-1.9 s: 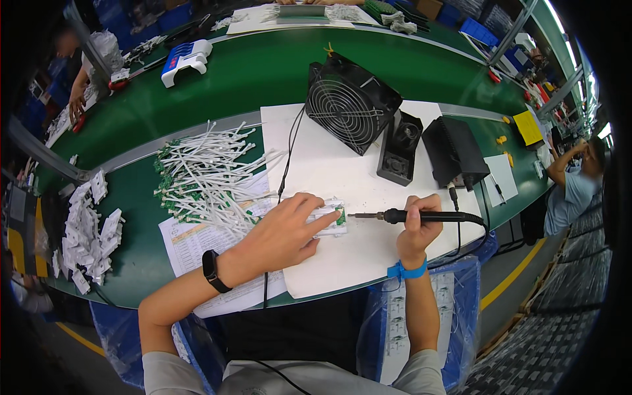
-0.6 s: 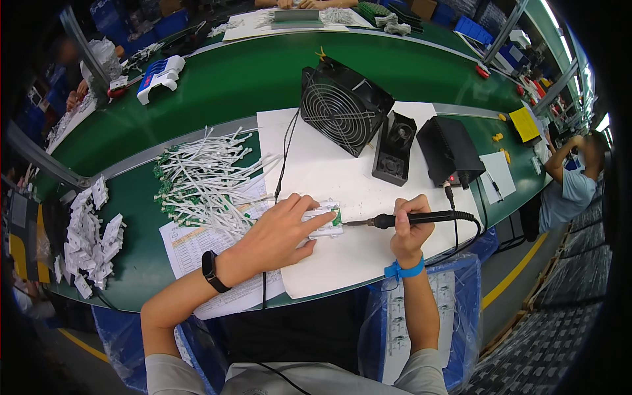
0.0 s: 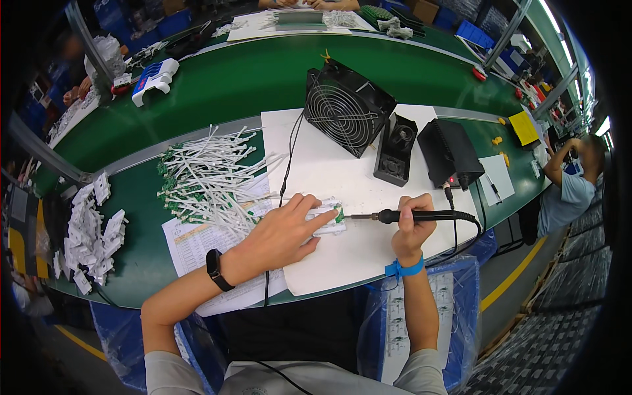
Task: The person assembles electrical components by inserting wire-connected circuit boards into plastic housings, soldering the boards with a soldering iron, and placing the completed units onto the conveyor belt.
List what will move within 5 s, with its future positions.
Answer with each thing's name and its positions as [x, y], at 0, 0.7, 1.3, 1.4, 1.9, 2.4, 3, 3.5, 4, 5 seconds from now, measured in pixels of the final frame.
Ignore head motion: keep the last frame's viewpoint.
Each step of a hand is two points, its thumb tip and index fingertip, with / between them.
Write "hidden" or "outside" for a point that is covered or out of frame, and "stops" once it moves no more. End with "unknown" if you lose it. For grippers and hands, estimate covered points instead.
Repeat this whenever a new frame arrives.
black soldering iron: [402, 216] [397, 213] [386, 213] [385, 213] [384, 210] [384, 209] [373, 207] [373, 208] [386, 206] [413, 133]
white plastic housing with wired circuit board: [326, 216] [324, 210] [321, 209] [320, 208] [320, 208] [320, 206] [318, 207] [318, 207] [320, 206] [310, 213]
left hand: [317, 239]/[333, 214] [330, 235]/[327, 213] [333, 238]/[325, 212] [334, 239]/[324, 212] [337, 239]/[325, 212] [337, 239]/[325, 212] [336, 240]/[326, 209] [335, 240]/[326, 210] [335, 239]/[325, 210] [344, 235]/[331, 219]
right hand: [402, 205]/[406, 209] [402, 204]/[407, 206] [388, 207]/[395, 208] [387, 206]/[394, 207] [389, 200]/[396, 205] [394, 199]/[399, 204] [372, 207]/[381, 202] [372, 205]/[383, 204] [393, 201]/[402, 202] [409, 129]/[416, 124]

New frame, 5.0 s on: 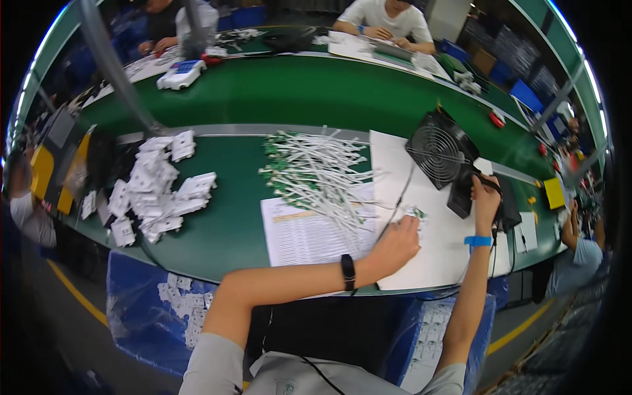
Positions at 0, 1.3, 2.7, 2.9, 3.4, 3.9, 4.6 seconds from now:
white plastic housing with wired circuit board: [413, 222] [176, 91] stops
white plastic housing: hidden hidden [263, 146] [268, 156] [267, 143] [300, 147] [329, 184]
small green circuit board with white wire: hidden hidden hidden hidden [315, 139] [423, 128] [357, 167]
left hand: [413, 250]/[406, 235] [208, 127]/[200, 123] [266, 153]/[264, 146] [269, 160]/[267, 150] [267, 147]/[268, 140] [303, 148]/[298, 134] [336, 198]/[319, 163]
right hand: [474, 177]/[479, 174] [429, 326]/[422, 318] [296, 168]/[290, 157] [296, 170]/[294, 154] [315, 146]/[316, 137] [413, 131]/[413, 104] [364, 183]/[373, 173]

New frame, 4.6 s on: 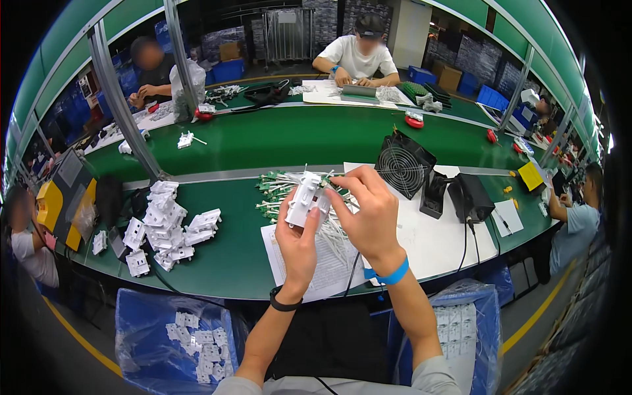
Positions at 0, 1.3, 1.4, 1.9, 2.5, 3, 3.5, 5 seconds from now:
black soldering iron: [441, 182] [441, 182] [441, 182] [441, 182] [450, 185] [448, 182] [464, 192] [443, 221]
white plastic housing: [309, 200] [339, 216] [356, 221] [410, 238] [405, 240] [406, 239] [404, 238] [395, 236]
small green circuit board with white wire: [326, 182] [342, 203] [362, 214] [415, 235] [412, 237] [412, 236] [410, 235] [403, 235]
left hand: [316, 209]/[300, 187] [345, 207]/[343, 190] [362, 220]/[363, 198] [405, 244]/[414, 220] [402, 254]/[409, 241] [402, 254]/[411, 239] [398, 252]/[408, 238] [388, 253]/[401, 239]
right hand: [333, 193]/[337, 184] [357, 238]/[358, 224] [382, 221]/[384, 214] [414, 234]/[412, 235] [440, 184]/[444, 182] [442, 179]/[443, 181] [464, 189]/[466, 192] [437, 220]/[440, 225]

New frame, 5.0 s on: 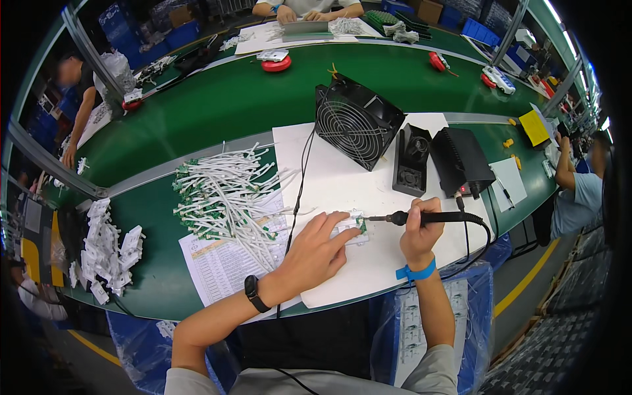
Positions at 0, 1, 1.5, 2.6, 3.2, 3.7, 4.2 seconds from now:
black soldering iron: [414, 218] [417, 219] [415, 217] [428, 229] [427, 229] [429, 228] [434, 222]
right hand: [410, 205]/[414, 212] [412, 206]/[415, 212] [411, 206]/[414, 212] [401, 220]/[404, 223] [401, 219]/[405, 222] [405, 217]/[408, 221] [416, 208]/[418, 213]

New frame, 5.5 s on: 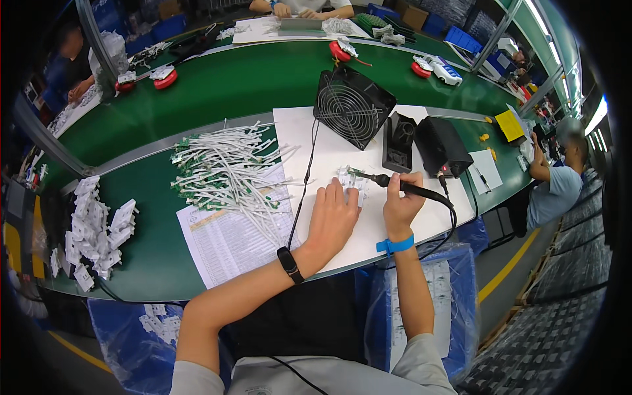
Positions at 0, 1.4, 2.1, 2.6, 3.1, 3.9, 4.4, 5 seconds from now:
black soldering iron: [397, 184] [393, 184] [404, 186] [399, 185] [398, 185] [413, 131] [420, 135] [410, 137]
white plastic housing: [351, 186] [350, 185] [349, 184] [347, 184] [347, 183] [348, 184] [353, 188] [376, 195]
small green circuit board with white wire: [354, 173] [354, 172] [355, 173] [355, 174] [355, 174] [353, 173] [360, 177] [384, 183]
left hand: [355, 209]/[348, 192] [355, 210]/[347, 188] [347, 212]/[344, 190] [349, 211]/[345, 190] [348, 211]/[344, 190] [352, 212]/[346, 191] [357, 210]/[352, 193] [373, 223]/[375, 194]
right hand: [391, 173]/[396, 181] [388, 172]/[392, 181] [409, 174]/[410, 182] [407, 173]/[408, 181] [406, 172]/[409, 181] [412, 124]/[417, 128] [413, 136]/[418, 140] [408, 148]/[418, 141]

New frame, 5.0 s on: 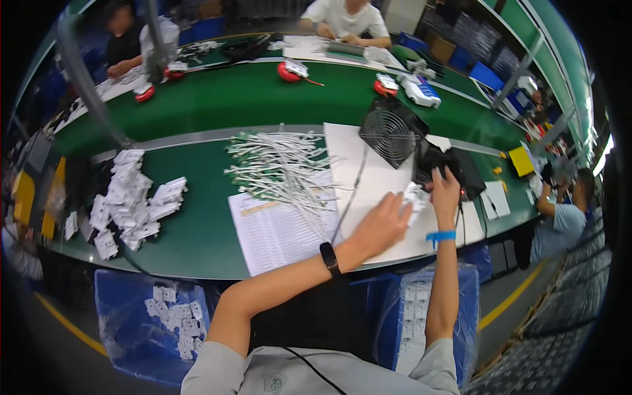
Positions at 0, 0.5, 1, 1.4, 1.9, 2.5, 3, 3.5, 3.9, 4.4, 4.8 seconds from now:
white plastic housing: [412, 201] [235, 100] [216, 91] stops
small green circuit board with white wire: [419, 193] [241, 95] [221, 85] stops
left hand: [402, 230]/[406, 204] [242, 103]/[223, 90] [297, 123]/[298, 125] outside outside outside outside/[306, 386] [260, 394]/[291, 367] outside/[291, 373] outside outside
right hand: [433, 172]/[441, 167] [403, 293]/[395, 288] [367, 301]/[359, 302] [351, 304]/[344, 306] [351, 303]/[344, 306] [347, 302]/[342, 305] stops

